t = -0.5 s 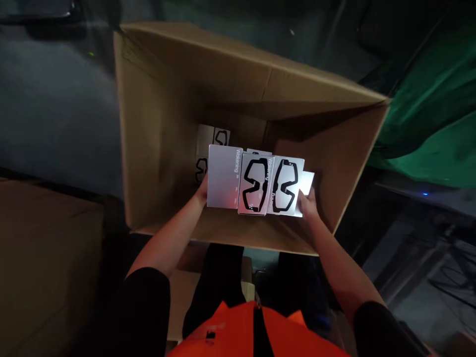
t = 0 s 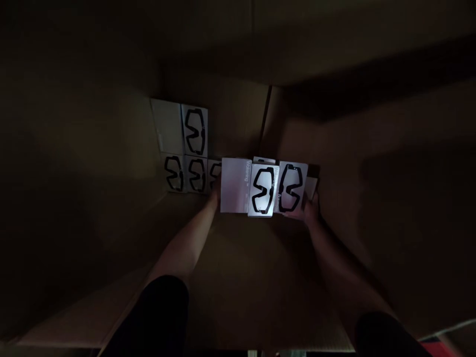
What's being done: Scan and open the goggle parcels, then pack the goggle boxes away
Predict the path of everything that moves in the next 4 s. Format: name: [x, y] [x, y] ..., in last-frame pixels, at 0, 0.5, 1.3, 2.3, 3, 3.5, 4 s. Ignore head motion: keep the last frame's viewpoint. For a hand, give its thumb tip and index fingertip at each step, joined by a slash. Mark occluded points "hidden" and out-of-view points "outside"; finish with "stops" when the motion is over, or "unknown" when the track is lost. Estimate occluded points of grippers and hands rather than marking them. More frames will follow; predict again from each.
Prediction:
stack of white goggle boxes: [265, 188] [260, 186] [252, 159] [250, 150] [245, 155] stops
right hand: [302, 191]/[308, 187] [292, 172]/[309, 161] [276, 136]/[292, 125] [268, 150]/[284, 127] [269, 182]/[274, 158] [280, 201]/[296, 184] [331, 236]/[322, 233]

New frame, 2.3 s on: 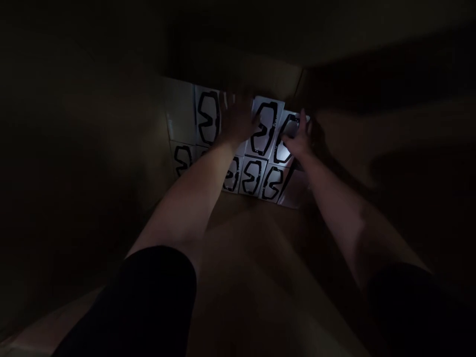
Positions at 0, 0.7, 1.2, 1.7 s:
left hand: [266, 118]/[257, 91] [232, 166]/[218, 148] [216, 133]/[193, 126] [230, 336]/[220, 292]
right hand: [283, 136]/[301, 110] [282, 170]/[289, 145] [293, 192]/[310, 175] [356, 223]/[345, 220]

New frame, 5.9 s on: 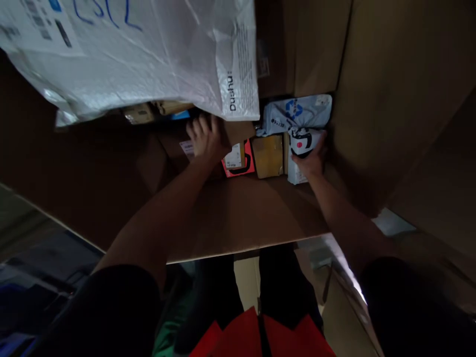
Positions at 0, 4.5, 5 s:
small taped cardboard parcel: [274, 55] [274, 55] [262, 81]
left hand: [232, 144]/[211, 116] [321, 46]/[320, 27] [311, 22]/outside
right hand: [292, 156]/[326, 132] [313, 135]/[298, 136] [315, 114]/[305, 117]

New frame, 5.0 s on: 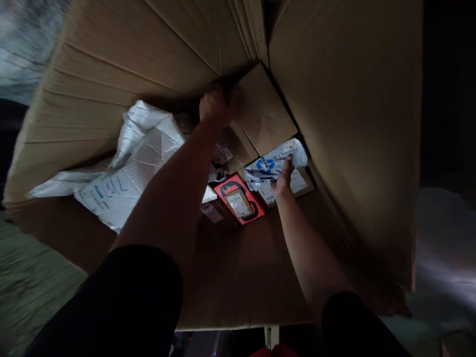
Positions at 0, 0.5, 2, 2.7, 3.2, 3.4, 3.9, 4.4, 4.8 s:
large taped cardboard box: [262, 109] [264, 113] hidden outside outside outside outside outside outside
small taped cardboard parcel: [232, 147] [234, 155] hidden outside outside outside stops
white mailer with blue recycling logo: [275, 165] [280, 171] hidden outside outside outside outside outside outside
left hand: [240, 98]/[222, 90] [239, 110]/[227, 96] unknown

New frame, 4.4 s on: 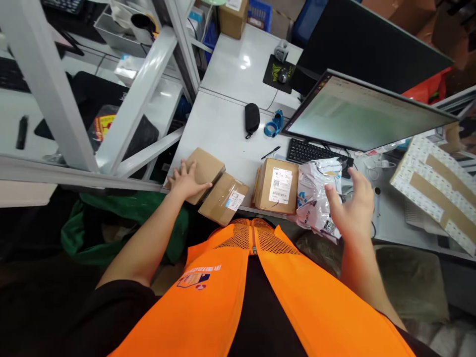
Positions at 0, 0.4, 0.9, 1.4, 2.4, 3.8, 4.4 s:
large taped cardboard box: [199, 174] [191, 176] [181, 168] [293, 182] [287, 179] stops
small taped cardboard parcel: [224, 199] [220, 199] [226, 196] [224, 190] hidden [333, 214] [335, 214]
gray barcode scanner: hidden hidden [348, 196] [348, 196] [348, 196] [378, 226] [359, 199]
yellow and black utility knife: hidden hidden hidden [356, 217] [391, 227] [357, 213] [357, 213]
left hand: [212, 182]/[194, 160] [203, 180]/[181, 159] [161, 166]/[182, 160] [287, 176]/[273, 165] unknown
right hand: [321, 188]/[338, 171] [214, 207]/[232, 188] [219, 206]/[229, 193] [231, 209]/[234, 200] [389, 224]/[375, 215] [387, 235]/[379, 231] [355, 209]/[362, 200]

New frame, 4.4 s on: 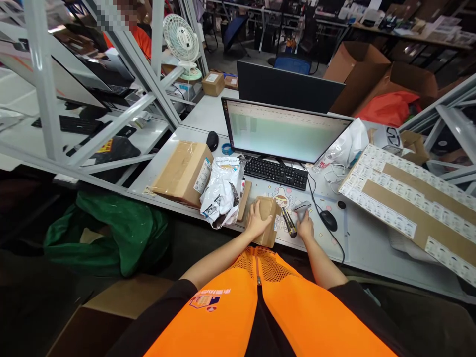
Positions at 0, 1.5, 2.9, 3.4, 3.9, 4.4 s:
small taped cardboard parcel: [264, 220] [278, 201] [280, 222] [283, 221] [279, 228] [278, 220]
yellow and black utility knife: [288, 221] [294, 219] [303, 222] [308, 237] [310, 235] [312, 222]
left hand: [271, 217]/[258, 201] [275, 218]/[271, 197] [276, 239]/[277, 210] [278, 242]/[275, 210] [295, 227]/[297, 216] [274, 208]/[259, 201]
right hand: [298, 221]/[309, 211] [291, 213]/[288, 212] [300, 227]/[295, 217] [304, 241]/[298, 234] [302, 230]/[295, 225] [304, 227]/[299, 217]

